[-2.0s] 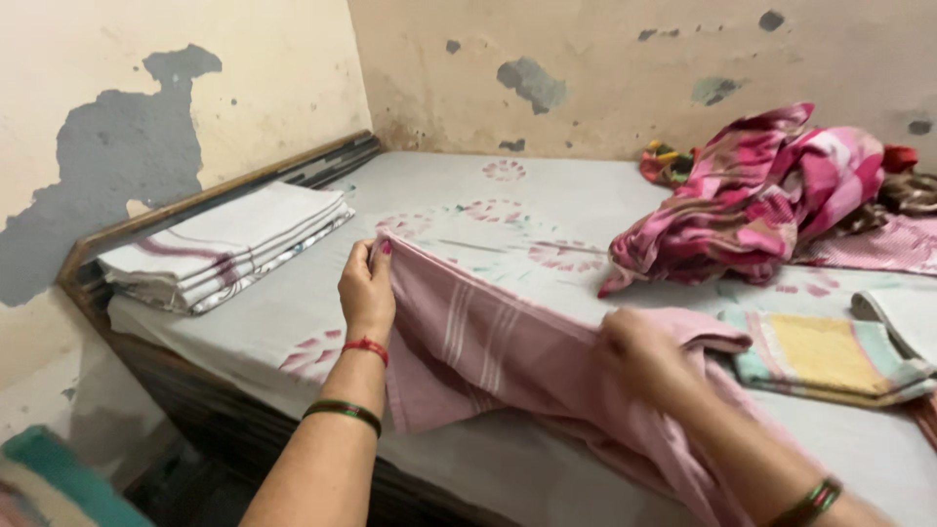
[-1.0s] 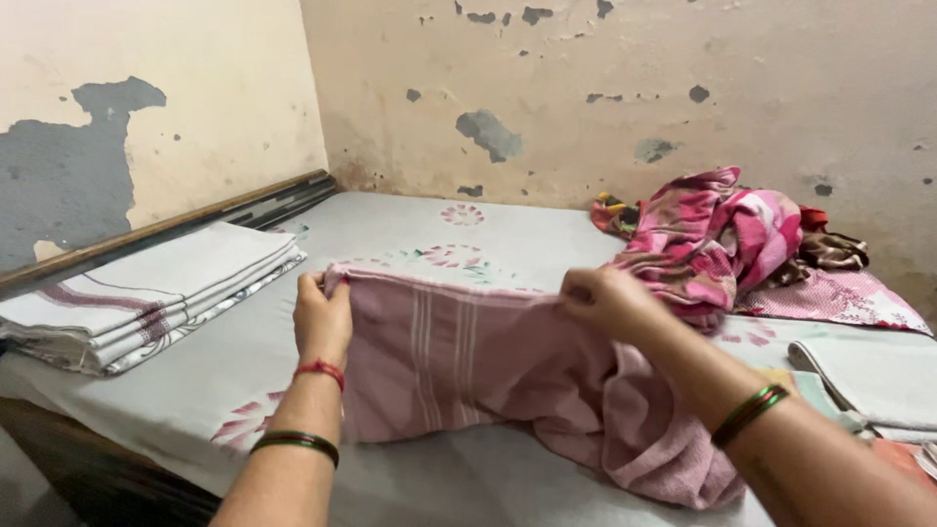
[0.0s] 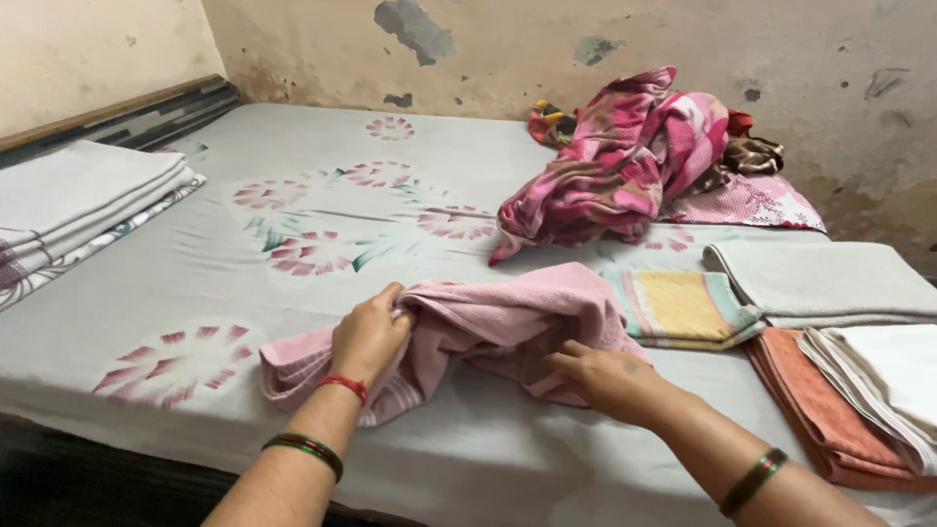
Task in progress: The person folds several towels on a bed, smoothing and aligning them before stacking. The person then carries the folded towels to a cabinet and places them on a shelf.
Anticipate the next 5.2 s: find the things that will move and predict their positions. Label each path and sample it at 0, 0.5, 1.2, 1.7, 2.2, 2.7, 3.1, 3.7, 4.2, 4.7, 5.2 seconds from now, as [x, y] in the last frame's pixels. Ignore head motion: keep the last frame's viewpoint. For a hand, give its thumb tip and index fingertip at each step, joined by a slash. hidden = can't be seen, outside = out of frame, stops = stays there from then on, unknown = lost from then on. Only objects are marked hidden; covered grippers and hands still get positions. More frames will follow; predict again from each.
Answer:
pink towel with white stripes: [476, 325] [483, 318] [492, 363] [489, 352] [490, 342] [492, 362] [482, 339] [425, 340] [451, 339] [452, 349] [448, 350]
left hand: [405, 314]/[403, 292] [364, 277]/[362, 250] [394, 337]/[394, 314] [391, 330]/[388, 307] [391, 331]/[389, 308] [388, 335]/[388, 311] [356, 298]/[358, 273] [273, 296]/[266, 280] [300, 302]/[296, 283] [314, 302]/[307, 284] [316, 305]/[306, 289]
right hand: [574, 383]/[552, 364] [675, 366]/[657, 337] [631, 292]/[625, 295] [603, 304]/[600, 295] [664, 258]/[657, 242] [669, 337]/[662, 330] [674, 244]/[664, 234] [561, 310]/[572, 306] [644, 322]/[650, 325] [614, 323]/[597, 302] [604, 319]/[603, 315]

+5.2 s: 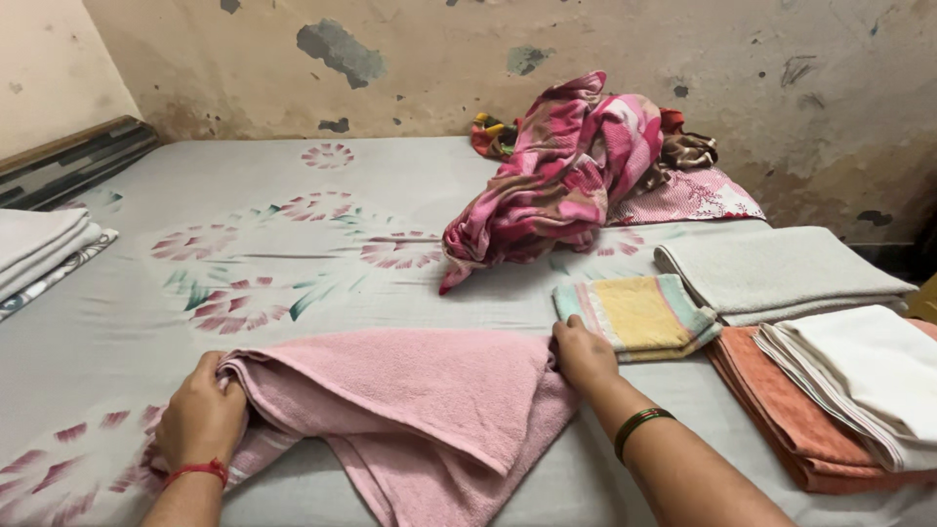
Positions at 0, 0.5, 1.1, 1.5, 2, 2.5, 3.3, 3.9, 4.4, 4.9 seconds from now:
pink towel with white stripes: [395, 403] [405, 398] [396, 400] [391, 402] [395, 419] [410, 417] [384, 322] [328, 324] [346, 304] [359, 312]
left hand: [234, 376]/[222, 357] [235, 378]/[226, 358] [242, 381]/[233, 365] [236, 382]/[229, 370] [232, 385]/[226, 371] [235, 385]/[229, 367] [146, 244]/[146, 217] [68, 218]/[64, 179] [196, 205]/[192, 184] [208, 210]/[214, 182]
right hand: [561, 342]/[559, 338] [585, 314]/[587, 312] [508, 366]/[506, 356] [511, 454]/[504, 431] outside outside [595, 235]/[642, 233] [565, 164]/[557, 155] [516, 177]/[510, 170] [527, 210]/[520, 204]

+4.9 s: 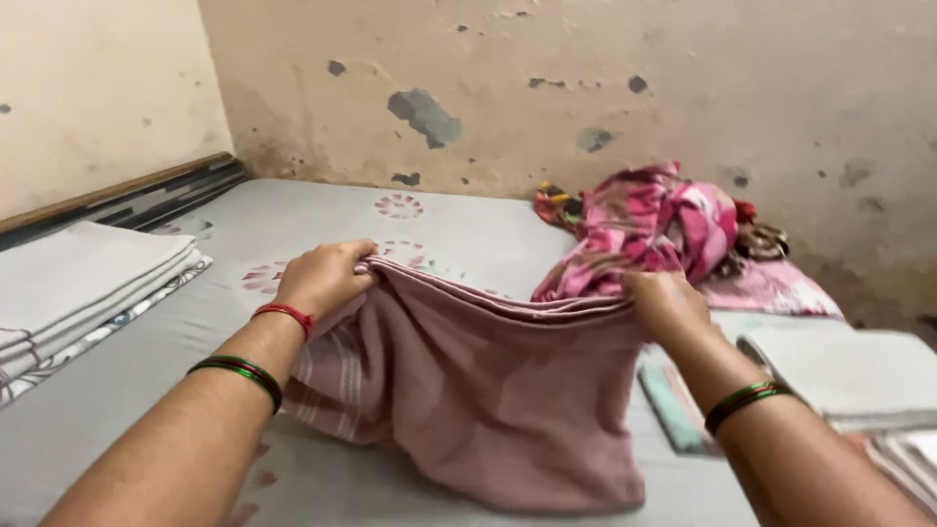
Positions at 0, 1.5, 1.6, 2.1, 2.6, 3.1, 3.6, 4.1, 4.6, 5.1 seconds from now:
pink towel with white stripes: [476, 384] [411, 280] [385, 338] [378, 418] [390, 443] [367, 434] [401, 420] [421, 416] [400, 416] [400, 416]
left hand: [370, 277]/[373, 251] [149, 273]/[163, 254] [145, 340]/[166, 330] [125, 438]/[120, 421] [110, 464]/[100, 442] [463, 422]/[451, 385] [548, 386]/[542, 366] [584, 388]/[575, 359] [588, 395]/[563, 363] [483, 351]/[490, 336]
right hand: [640, 302]/[630, 294] [670, 289]/[657, 263] [622, 374]/[611, 340] [626, 523]/[614, 506] outside [588, 443]/[593, 431] [588, 390]/[590, 378] [608, 364]/[610, 359] [594, 369]/[609, 374] [502, 382]/[515, 346]

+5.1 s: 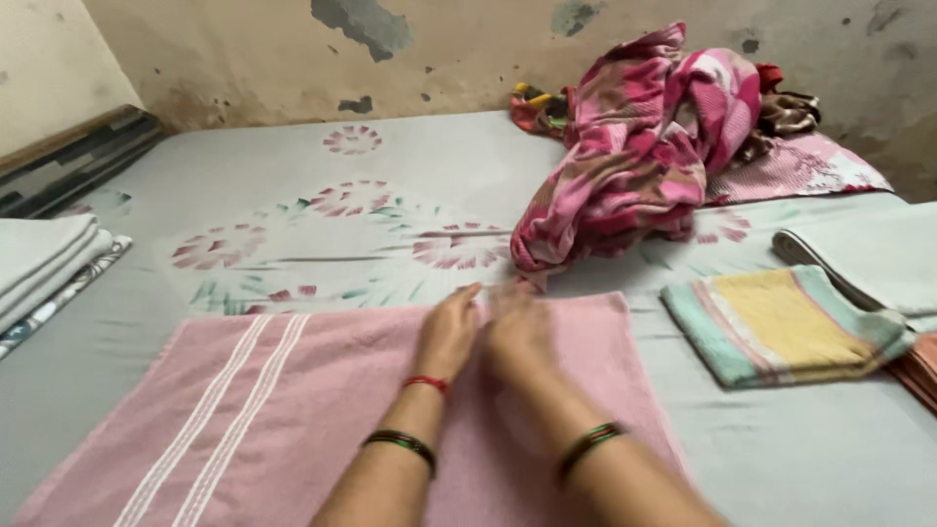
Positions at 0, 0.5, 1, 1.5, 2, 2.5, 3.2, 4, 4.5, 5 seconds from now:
pink towel with white stripes: [373, 403] [373, 403] [373, 403] [373, 403] [391, 388] [393, 406] stops
left hand: [470, 304]/[476, 283] [467, 368]/[446, 328] [316, 315]/[320, 305] [290, 292]/[275, 292] [214, 312]/[196, 307] [166, 350]/[149, 368] [371, 355]/[353, 323] [410, 396]/[398, 353] [311, 520]/[297, 457] outside/[171, 499]
right hand: [499, 334]/[509, 288] [566, 352]/[603, 322] [452, 315]/[463, 300] [453, 324]/[465, 300] [454, 324]/[467, 301] [459, 323]/[470, 301] [455, 352]/[479, 312] [547, 379]/[572, 337] [537, 514]/[551, 443] [644, 511]/[686, 445]

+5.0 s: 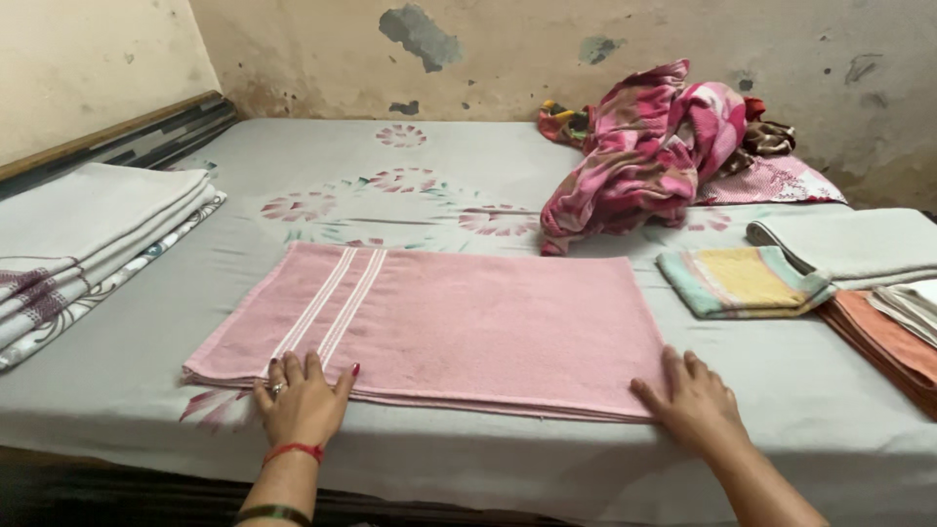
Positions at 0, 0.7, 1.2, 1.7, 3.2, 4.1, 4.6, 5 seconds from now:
pink towel with white stripes: [447, 325] [447, 325] [452, 327] [448, 325] [457, 291] [444, 271] stops
left hand: [351, 370]/[307, 350] [528, 373]/[508, 337] [350, 392]/[351, 359] [307, 375]/[317, 362] [377, 261]/[363, 259] [509, 300]/[499, 273] [418, 284]/[399, 259] [369, 284]/[349, 259]
right hand: [638, 387]/[671, 350] [651, 345]/[660, 354] [658, 384]/[683, 367] [670, 386]/[682, 368] [624, 270]/[631, 266] [569, 292]/[586, 268] [584, 291]/[602, 268] [404, 294]/[411, 259]

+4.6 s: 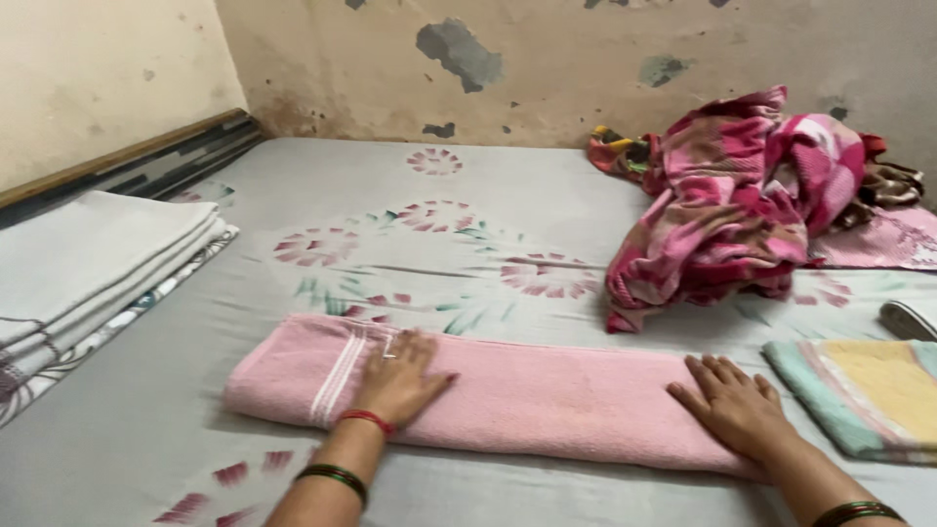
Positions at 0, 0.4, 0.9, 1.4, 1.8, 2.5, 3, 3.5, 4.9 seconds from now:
pink towel with white stripes: [505, 398] [505, 398] [505, 398] [484, 399] [495, 398] [517, 410] [578, 422] [602, 398] [659, 406]
left hand: [454, 375]/[430, 335] [391, 369]/[368, 330] [285, 347]/[252, 355] [225, 354]/[258, 361] [264, 364]/[277, 360] [296, 259]/[295, 251] [527, 222]/[527, 195] [742, 472]/[733, 416] [609, 361]/[581, 312]
right hand: [672, 392]/[692, 356] [436, 392]/[446, 340] [411, 392]/[431, 349] [413, 392]/[433, 350] [419, 338]/[466, 320] [492, 356]/[496, 349] [686, 351]/[629, 355] [730, 367]/[682, 394] [714, 358]/[730, 314]

